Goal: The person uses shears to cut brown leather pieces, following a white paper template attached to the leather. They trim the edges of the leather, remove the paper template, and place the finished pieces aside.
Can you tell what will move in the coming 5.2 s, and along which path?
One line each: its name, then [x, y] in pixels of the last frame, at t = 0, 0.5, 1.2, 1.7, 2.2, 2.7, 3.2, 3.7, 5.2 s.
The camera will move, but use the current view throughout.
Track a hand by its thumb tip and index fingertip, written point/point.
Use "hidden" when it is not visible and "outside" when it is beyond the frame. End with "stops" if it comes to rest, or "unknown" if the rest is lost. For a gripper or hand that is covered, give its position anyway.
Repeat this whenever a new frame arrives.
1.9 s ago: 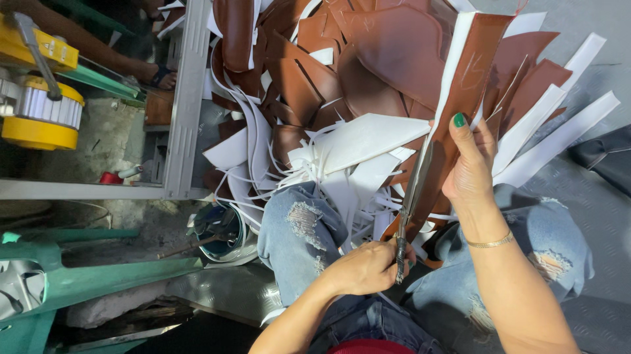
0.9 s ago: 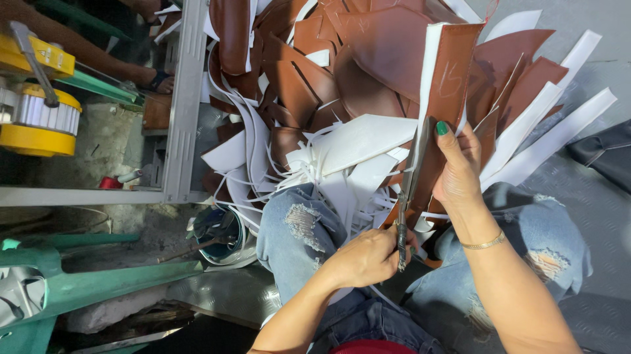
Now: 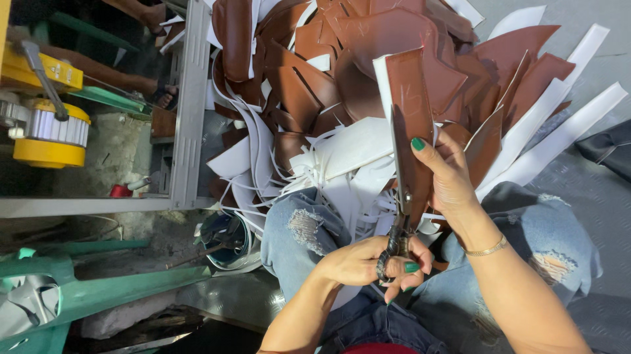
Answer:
large metal shears: [401, 200] [396, 196] [380, 183] [365, 174] [345, 167] [330, 178] [318, 170] [364, 228] [385, 229]
long brown leather strip marked 15: [416, 162] [414, 167] [404, 172] [397, 173] [395, 180] [391, 182] [398, 184] [426, 176] [427, 186]
left hand: [406, 269]/[427, 268] [409, 264]/[423, 261] [396, 243]/[412, 245] [387, 231]/[405, 230] [365, 227]/[385, 224] [355, 224]/[364, 230] [344, 196]/[355, 209] [376, 281]/[382, 290] [380, 297]/[399, 296]
right hand: [418, 145]/[411, 132] [411, 154]/[407, 137] [400, 169]/[393, 151] [394, 176]/[384, 159] [393, 185]/[382, 172] [396, 190]/[383, 172] [398, 189]/[380, 173] [415, 168]/[413, 169] [410, 181]/[412, 178]

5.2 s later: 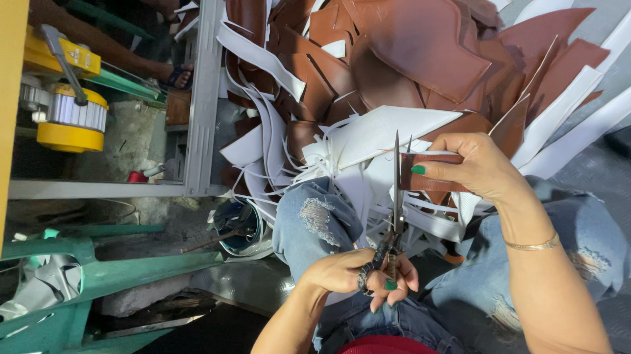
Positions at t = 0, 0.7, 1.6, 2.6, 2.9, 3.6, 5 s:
large metal shears: [395, 218] [345, 181] [379, 180] [409, 235] [414, 239] [420, 240] [403, 204]
long brown leather strip marked 15: [441, 175] [431, 191] [454, 123] [464, 127] [468, 127] [460, 133] [426, 151]
left hand: [388, 287]/[409, 287] [383, 218]/[388, 224] [431, 200]/[435, 210] [402, 296]/[407, 281] [407, 300]/[419, 294] [409, 313]/[425, 314] [403, 266]/[416, 268]
right hand: [423, 170]/[425, 167] [412, 187]/[411, 183] [437, 153]/[429, 123] [483, 125]/[495, 97] [488, 126]/[509, 96] [474, 117]/[485, 89] [426, 137]/[421, 123]

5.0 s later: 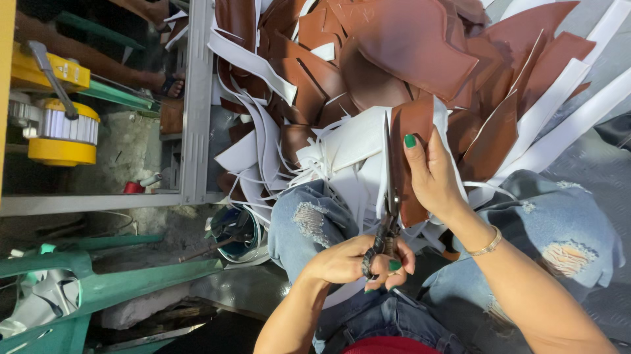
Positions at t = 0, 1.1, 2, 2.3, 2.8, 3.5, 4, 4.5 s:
large metal shears: [391, 206] [397, 228] [398, 230] [396, 229] [393, 215] [397, 232] [400, 239] [401, 237]
long brown leather strip marked 15: [412, 152] [426, 144] [422, 150] [421, 149] [414, 158] [435, 148] [430, 153] [430, 153]
left hand: [393, 269]/[407, 270] [388, 297]/[408, 301] [391, 299]/[409, 302] [390, 296]/[402, 302] [394, 281]/[404, 288] [385, 298]/[399, 298] [381, 308]/[405, 307] [391, 301]/[403, 311]
right hand: [410, 139]/[406, 124] [429, 113]/[424, 109] [426, 119]/[423, 108] [421, 124]/[417, 112] [414, 133]/[408, 117] [450, 95]/[431, 94] [431, 111]/[431, 94] [430, 116]/[433, 96]

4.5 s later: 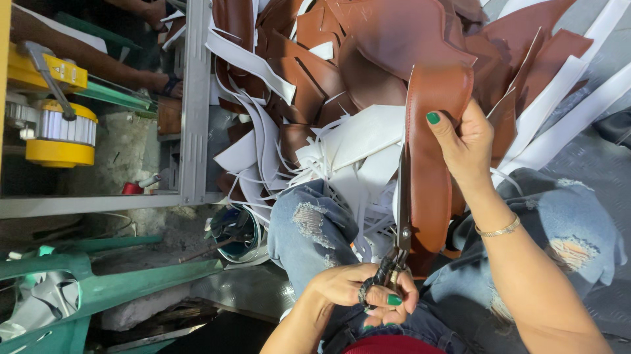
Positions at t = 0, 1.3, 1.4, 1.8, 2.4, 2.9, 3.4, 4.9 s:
large metal shears: [402, 236] [394, 207] [393, 207] [387, 203] [405, 228] [409, 226] [362, 188] [403, 203]
long brown leather strip marked 15: [431, 152] [415, 140] [415, 136] [411, 141] [429, 137] [435, 138] [430, 140] [433, 126]
left hand: [393, 300]/[404, 310] [390, 276]/[407, 280] [393, 276]/[409, 280] [384, 275]/[405, 272] [393, 294]/[413, 290] [400, 289]/[416, 297] [387, 244]/[396, 240] [401, 259]/[408, 249]
right hand: [431, 116]/[434, 96] [412, 140]/[413, 120] [412, 140]/[413, 120] [423, 134]/[406, 118] [440, 112]/[433, 96] [449, 108]/[444, 91] [440, 132]/[437, 89] [432, 127]/[429, 104]

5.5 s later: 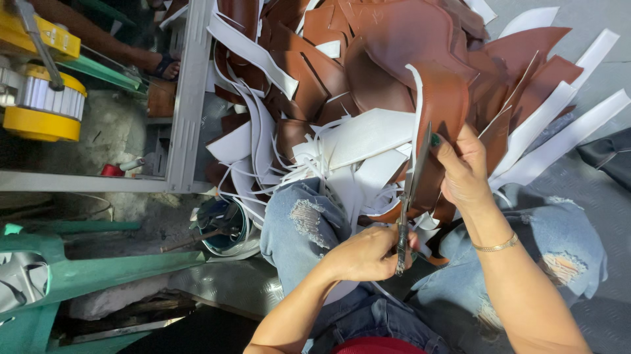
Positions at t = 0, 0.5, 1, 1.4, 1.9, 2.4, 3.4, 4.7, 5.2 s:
large metal shears: [406, 202] [408, 202] [405, 210] [413, 208] [419, 222] [416, 208] [418, 211] stops
long brown leather strip marked 15: [439, 133] [442, 133] [455, 120] [460, 122] [453, 140] [443, 142] [447, 126] [445, 130] [447, 134]
left hand: [407, 257]/[410, 248] [409, 256]/[416, 249] [393, 259]/[382, 249] [405, 258]/[403, 249] [410, 283]/[426, 282] [406, 276]/[428, 272] [415, 276]/[435, 271] [418, 270]/[430, 268] [419, 277]/[435, 277]
right hand: [437, 139]/[435, 116] [438, 141]/[439, 112] [462, 119]/[460, 121] [468, 124]/[466, 124] [467, 127]/[464, 127] [441, 134]/[451, 136] [454, 134]/[457, 129] [472, 131]/[459, 138] [453, 127]/[445, 134]

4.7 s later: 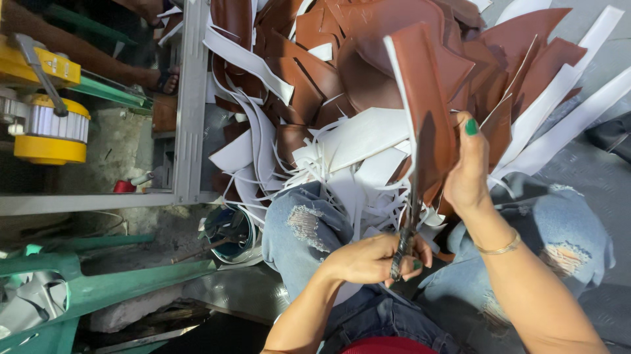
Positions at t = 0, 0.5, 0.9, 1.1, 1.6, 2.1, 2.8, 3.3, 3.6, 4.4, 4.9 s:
large metal shears: [410, 211] [413, 211] [411, 201] [407, 193] [398, 187] [397, 186] [372, 177] [357, 172] [351, 171] [285, 130] [277, 126]
long brown leather strip marked 15: [432, 128] [438, 131] [429, 136] [420, 140] [404, 146] [404, 148] [392, 163] [374, 166] [364, 169] [396, 94] [342, 68]
left hand: [413, 270]/[427, 267] [413, 277]/[431, 276] [409, 275]/[428, 273] [402, 266]/[427, 264] [390, 258]/[423, 259] [412, 252]/[428, 256] [387, 242]/[408, 238] [374, 230]/[396, 229] [370, 226]/[394, 225] [307, 131]/[320, 134] [303, 138]/[319, 148]
right hand: [460, 128]/[447, 135] [440, 125]/[433, 131] [432, 135]/[427, 143] [424, 142]/[419, 151] [414, 152]/[406, 156] [416, 151]/[410, 160] [402, 167]/[394, 162] [395, 172]/[387, 164] [393, 173]/[384, 165] outside [313, 89]/[308, 82]

